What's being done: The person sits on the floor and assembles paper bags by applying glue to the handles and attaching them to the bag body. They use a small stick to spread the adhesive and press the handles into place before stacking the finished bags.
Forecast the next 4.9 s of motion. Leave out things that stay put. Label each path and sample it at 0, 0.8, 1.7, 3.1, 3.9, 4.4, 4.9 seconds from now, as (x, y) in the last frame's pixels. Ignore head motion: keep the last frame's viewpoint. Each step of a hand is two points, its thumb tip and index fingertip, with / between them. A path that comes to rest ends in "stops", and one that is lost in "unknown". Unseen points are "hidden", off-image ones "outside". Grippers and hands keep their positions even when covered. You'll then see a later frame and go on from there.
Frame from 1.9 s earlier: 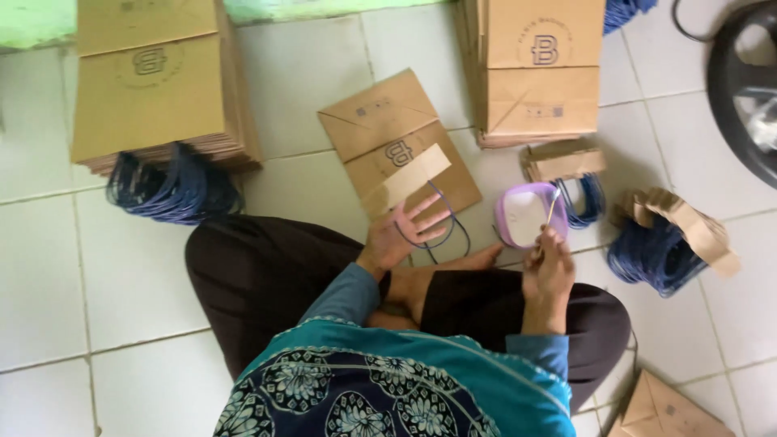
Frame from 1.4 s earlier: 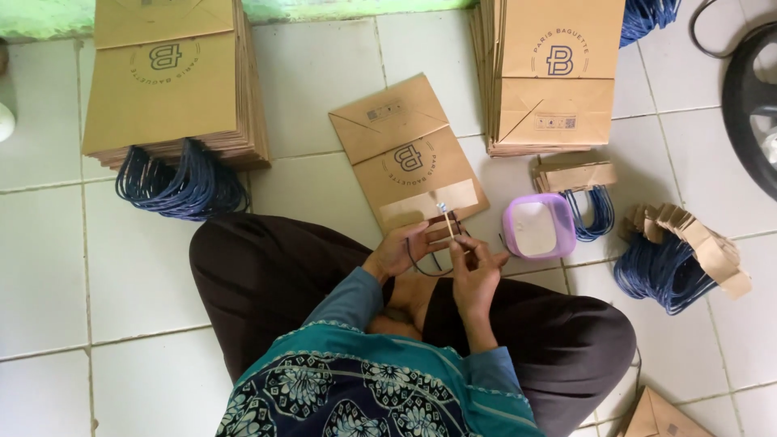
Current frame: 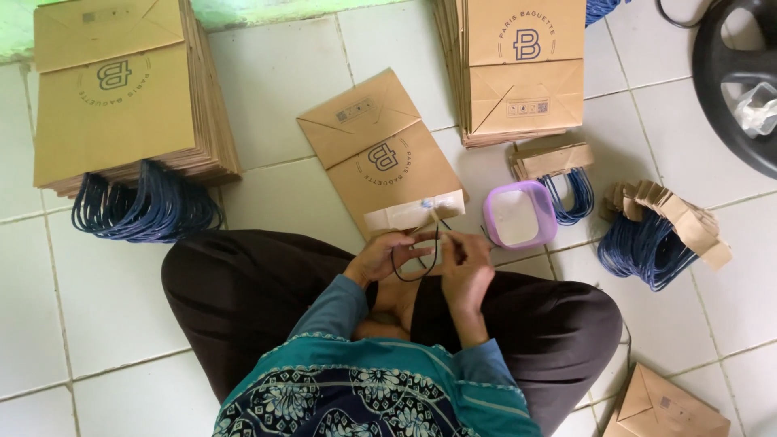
small wooden glue stick: (439, 221) (463, 217) (463, 220) (448, 224) (439, 230) (420, 237) (413, 236)
right hand: (446, 237)/(449, 234) (468, 236)/(471, 233) (471, 241)/(473, 236) (456, 244)/(454, 238) (452, 247)/(451, 242) (435, 252)/(431, 244) (421, 250)/(420, 247)

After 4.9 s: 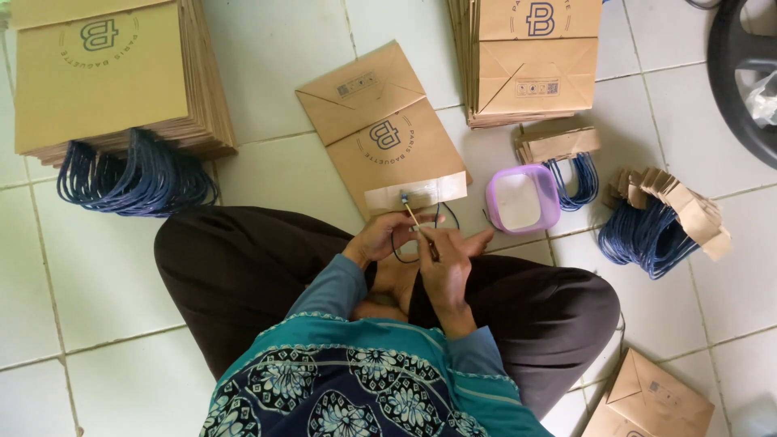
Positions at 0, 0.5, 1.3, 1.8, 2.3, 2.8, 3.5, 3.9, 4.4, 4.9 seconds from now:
small wooden glue stick: (414, 217) (419, 209) (461, 200) (516, 215) (525, 210) (533, 203) (397, 208) (418, 202) (409, 200) (419, 201)
left hand: (416, 222)/(434, 209) (422, 220)/(433, 211) (414, 218)/(435, 196) (408, 216)/(437, 193) (409, 218)/(434, 195) (417, 211)/(433, 191) (424, 205)/(430, 205) (421, 211)/(430, 199) (423, 210)/(429, 200) (416, 213)/(428, 201)
right hand: (422, 232)/(421, 228) (422, 227)/(423, 221) (468, 221)/(471, 215) (523, 224)/(522, 221) (531, 222)/(531, 218) (541, 222)/(542, 213) (410, 215)/(411, 216) (435, 216)/(430, 210) (418, 213)/(415, 210) (432, 217)/(428, 213)

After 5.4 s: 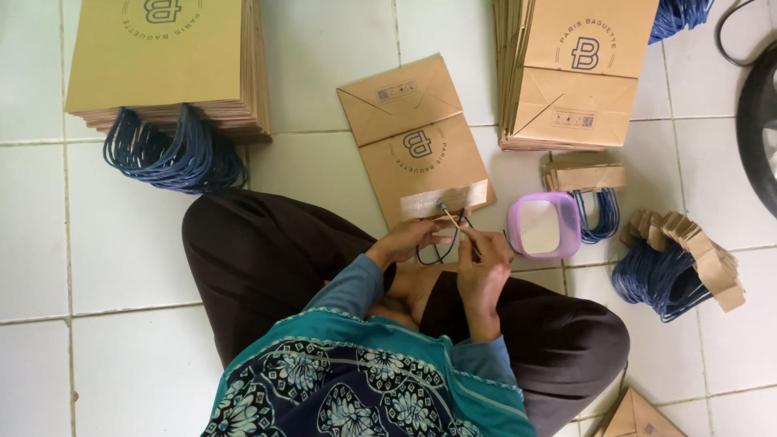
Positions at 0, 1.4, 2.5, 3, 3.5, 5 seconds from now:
brown paper bag: (415, 140) (415, 140) (415, 140) (415, 140) (415, 140) (405, 115)
small wooden glue stick: (452, 220) (431, 223) (477, 216) (460, 212) (540, 238) (540, 245)
left hand: (445, 226)/(458, 212) (455, 226)/(452, 225) (439, 236)/(457, 207) (436, 235)/(457, 207) (433, 236)/(455, 202) (417, 175)/(417, 171)
right hand: (465, 235)/(463, 230) (444, 234)/(444, 232) (490, 232)/(489, 225) (472, 230)/(473, 224) (520, 228)/(527, 220) (454, 216)/(459, 213)

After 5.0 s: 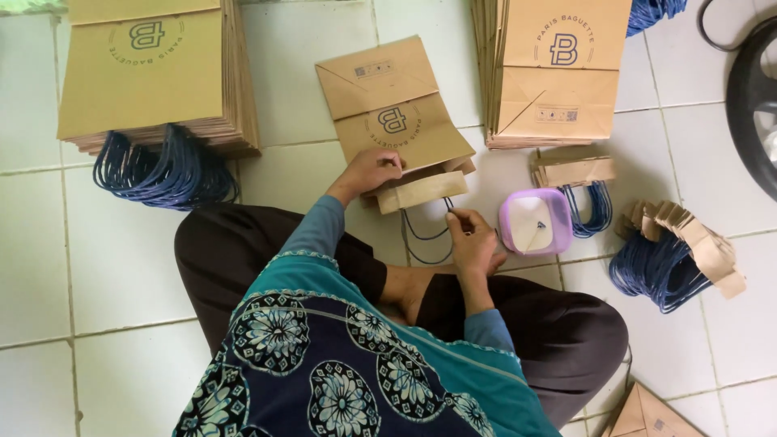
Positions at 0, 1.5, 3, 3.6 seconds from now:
brown paper bag: (392, 115) (391, 113) (397, 132) (397, 136)
blue cord handle with paper strip: (424, 199) (419, 208) (407, 190) (400, 170)
left hand: (407, 173)/(407, 170) (406, 187)/(403, 188) (384, 197)/(394, 186) (373, 183)/(367, 184)
right hand: (447, 213)/(452, 209) (441, 198)/(442, 195) (432, 186)/(425, 173) (429, 179)/(431, 183)

